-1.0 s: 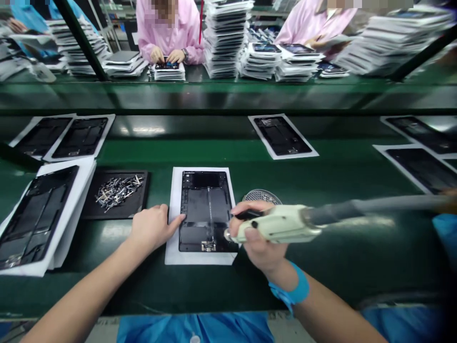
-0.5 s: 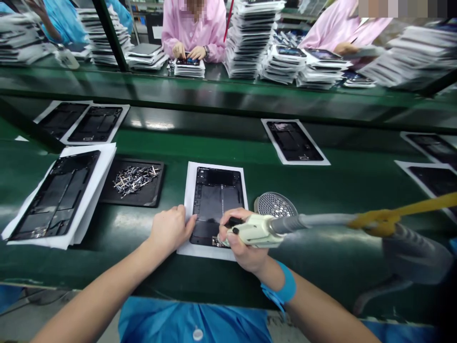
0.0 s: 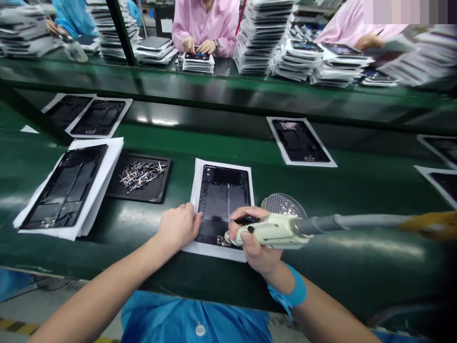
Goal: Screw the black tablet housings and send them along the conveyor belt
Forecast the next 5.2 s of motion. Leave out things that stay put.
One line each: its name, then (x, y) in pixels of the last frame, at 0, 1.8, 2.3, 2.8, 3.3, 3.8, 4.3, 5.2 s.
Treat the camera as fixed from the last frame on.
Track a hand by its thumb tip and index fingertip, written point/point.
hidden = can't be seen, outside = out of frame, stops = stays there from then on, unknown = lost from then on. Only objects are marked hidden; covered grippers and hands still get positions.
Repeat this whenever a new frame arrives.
pale green electric screwdriver: (274, 232) (336, 221) outside (370, 197) (360, 198) (359, 197) (357, 199) (342, 196)
black tablet housing on white sheet: (301, 142) (296, 129) (257, 168) (242, 210) (227, 250) stops
left hand: (197, 213)/(189, 215) (271, 154)/(269, 155) (234, 190)/(235, 198) unknown
right hand: (241, 232)/(247, 213) (296, 210)/(299, 198) (388, 213)/(390, 199) (323, 186)/(330, 180) (315, 189)/(325, 184) (314, 188)/(318, 185) (312, 191)/(319, 187) (308, 189)/(320, 184)

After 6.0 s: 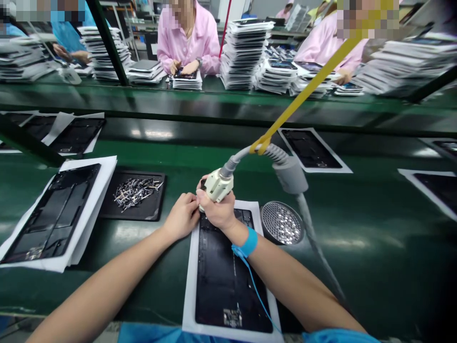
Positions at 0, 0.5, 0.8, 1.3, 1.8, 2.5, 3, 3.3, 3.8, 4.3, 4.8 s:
pale green electric screwdriver: (217, 186) (319, 187) (348, 193) (334, 191) (273, 218) (301, 228) (343, 213) (338, 211) (313, 208) (404, 208) (354, 202)
black tablet housing on white sheet: (230, 270) (232, 266) (225, 212) (229, 205) (231, 205) (227, 204) (107, 119) (86, 128) stops
black tablet housing on white sheet: (311, 149) (311, 149) (311, 149) (311, 149) (311, 149) (311, 149) (311, 149) (311, 149) (296, 135) (245, 187) (223, 264)
left hand: (199, 209)/(204, 211) (220, 206)/(216, 202) (218, 172)/(214, 176) (217, 165)/(213, 167) (199, 211)/(185, 215) (193, 204)/(192, 204) (85, 125)/(81, 127) (175, 142)/(174, 142) (282, 164)/(281, 162) (222, 214)/(220, 218) (180, 249)/(178, 252)
right hand: (197, 192)/(202, 184) (273, 185)/(284, 176) (311, 187)/(322, 183) (300, 186)/(309, 181) (242, 222)/(250, 209) (259, 223)/(259, 213) (300, 208)/(307, 197) (298, 206)/(301, 199) (289, 208)/(292, 201) (351, 195)/(363, 190) (314, 194)/(319, 190)

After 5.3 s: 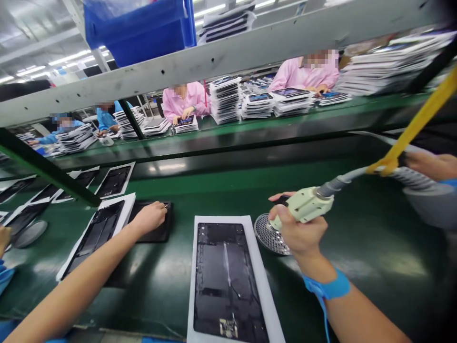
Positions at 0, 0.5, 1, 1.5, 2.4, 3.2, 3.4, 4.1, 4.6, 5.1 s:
pale green electric screwdriver: (306, 205) (299, 206) (299, 207) (309, 212) (310, 220) (209, 206) stops
left hand: (163, 216)/(163, 221) (199, 224)/(201, 226) (199, 226)/(202, 229) (194, 224)/(199, 222) (196, 224)/(201, 224) (199, 228)/(204, 230) stops
right hand: (276, 204)/(281, 201) (270, 206)/(275, 202) (269, 208)/(274, 203) (278, 209)/(283, 205) (280, 217)/(288, 211) (194, 211)/(199, 203) stops

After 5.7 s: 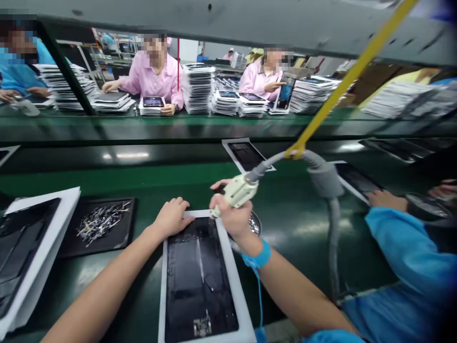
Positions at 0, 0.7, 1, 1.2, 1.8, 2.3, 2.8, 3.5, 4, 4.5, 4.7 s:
pale green electric screwdriver: (238, 191) (266, 193) (266, 195) (267, 195) (245, 223) (216, 241) (246, 225) (251, 205) (263, 203) (275, 199) (270, 198)
black tablet housing on white sheet: (199, 276) (193, 229) (193, 229) (193, 229) (193, 229) (193, 229) (188, 223) (163, 159) (147, 163) stops
black tablet housing on white sheet: (248, 154) (248, 154) (248, 154) (248, 154) (248, 154) (248, 154) (248, 154) (248, 154) (229, 151) (205, 264) (207, 274)
left hand: (189, 217)/(187, 212) (179, 195)/(179, 190) (171, 211)/(170, 207) (166, 216)/(165, 215) (169, 217)/(166, 222) (169, 220)/(164, 223) (161, 215)/(161, 220) (186, 159)/(184, 159) (224, 171)/(222, 170) (205, 326)/(203, 329) (189, 316)/(194, 311)
right hand: (212, 195)/(217, 188) (246, 194)/(249, 190) (246, 195)/(251, 190) (247, 195)/(252, 190) (223, 223)/(226, 213) (194, 248)/(197, 234) (219, 229)/(224, 219) (236, 208)/(236, 203) (247, 204)/(247, 199) (252, 197)/(254, 194) (249, 197)/(251, 195)

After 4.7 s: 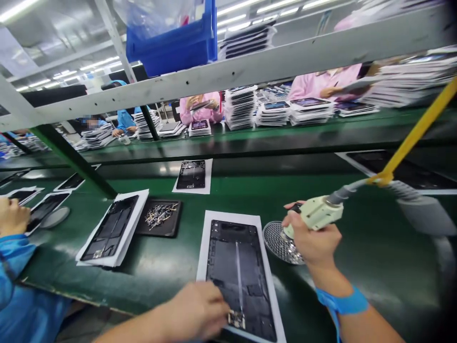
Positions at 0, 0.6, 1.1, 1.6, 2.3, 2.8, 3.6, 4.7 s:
pale green electric screwdriver: (317, 213) (313, 212) (315, 213) (315, 212) (321, 214) (321, 214) (328, 221) (323, 218)
left hand: (219, 307)/(225, 307) (168, 203)/(171, 207) (168, 205)/(170, 211) (168, 205)/(170, 208) (205, 217)/(207, 219) (212, 221)/(215, 224) (215, 226)/(216, 226) (211, 222)/(217, 221)
right hand: (288, 209)/(294, 208) (287, 210)/(290, 207) (287, 211)/(290, 207) (288, 210)/(291, 207) (290, 210)/(294, 208) (288, 211)/(294, 208) (296, 217)/(303, 214) (286, 210)/(295, 208)

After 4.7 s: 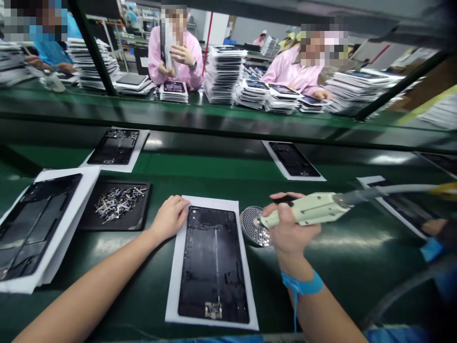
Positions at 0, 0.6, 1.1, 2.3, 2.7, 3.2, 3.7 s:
pale green electric screwdriver: (311, 210) (207, 185) (204, 186) (298, 189) (290, 185) (289, 186) (285, 228)
black tablet housing on white sheet: (213, 262) (213, 262) (213, 262) (213, 262) (213, 262) (213, 262) (214, 231)
left hand: (184, 209)/(190, 207) (183, 211)/(190, 211) (184, 210)/(189, 211) (208, 196)/(203, 199) (207, 195)/(203, 200) (207, 196)/(203, 200) (205, 188)/(202, 190)
right hand: (274, 200)/(281, 197) (189, 189)/(192, 183) (185, 190)/(189, 187) (272, 185)/(279, 179) (267, 181)/(273, 178) (266, 182)/(272, 178) (258, 226)/(260, 212)

